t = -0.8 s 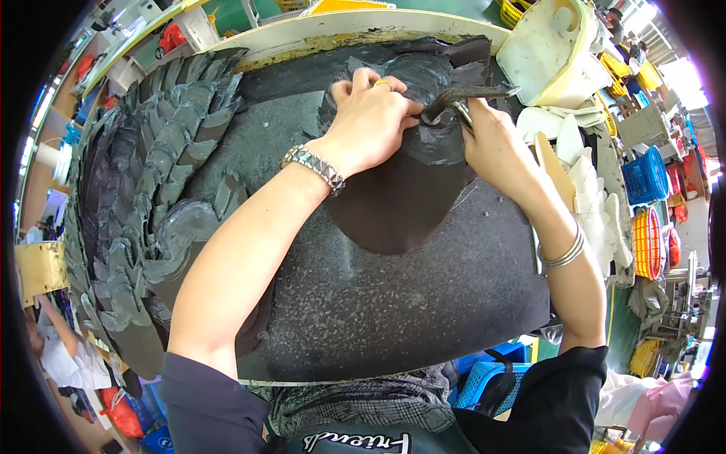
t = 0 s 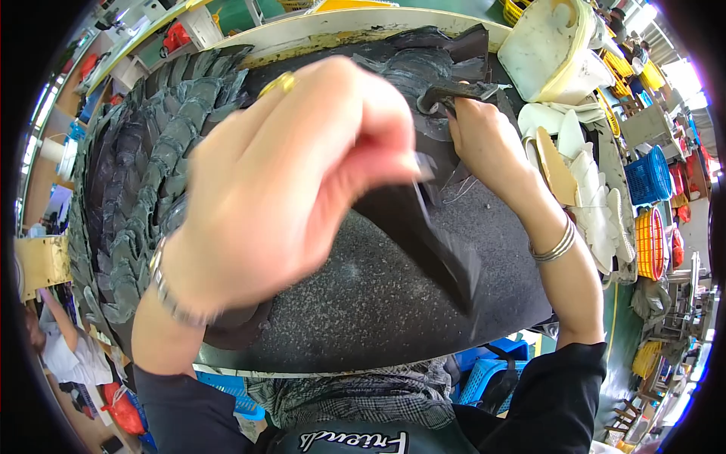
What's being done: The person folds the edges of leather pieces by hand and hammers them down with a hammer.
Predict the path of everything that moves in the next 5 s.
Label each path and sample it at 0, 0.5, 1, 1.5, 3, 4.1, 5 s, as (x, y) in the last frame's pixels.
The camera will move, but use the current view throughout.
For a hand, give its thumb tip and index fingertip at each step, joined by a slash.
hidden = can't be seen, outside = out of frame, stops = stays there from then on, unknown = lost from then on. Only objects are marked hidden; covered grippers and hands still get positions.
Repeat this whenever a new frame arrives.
dark brown leather piece with glued edge: (411, 227) (368, 371) (371, 374) (371, 372) (371, 380) (368, 361) (368, 363)
metal hammer: (458, 93) (445, 362) (445, 357) (433, 351) (411, 353) (439, 329) (418, 328)
left hand: (385, 149)/(392, 144) (366, 309)/(366, 301) (349, 329)/(355, 319) (351, 333)/(355, 318) (337, 355)/(338, 335) (335, 336)/(337, 313) (332, 335)/(329, 321)
right hand: (459, 119)/(457, 110) (440, 355)/(442, 343) (439, 364)/(436, 350) (429, 354)/(412, 335) (397, 345)/(402, 329) (433, 326)/(424, 313) (412, 343)/(383, 305)

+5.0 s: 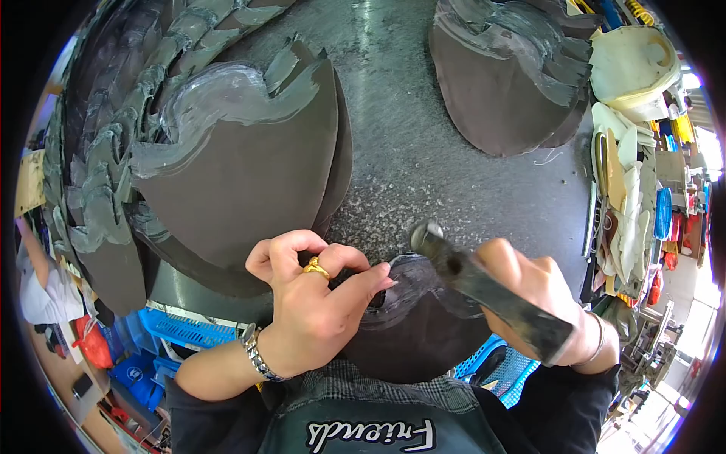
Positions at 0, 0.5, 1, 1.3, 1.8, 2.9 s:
dark brown leather piece with glued edge: (420, 325) (417, 326) (417, 329) (421, 332) (425, 331) (433, 317)
metal hammer: (492, 293) (487, 290) (472, 305) (480, 297) (483, 294) (528, 273)
left hand: (376, 283)/(382, 266) (375, 283)/(387, 265) (376, 290)/(381, 271) (387, 294)/(382, 271) (381, 293)/(388, 281) (392, 318)/(396, 297)
right hand: (477, 308)/(460, 259) (466, 308)/(462, 266) (460, 301)/(462, 277) (465, 310)/(449, 272) (459, 300)/(473, 283) (509, 297)/(503, 268)

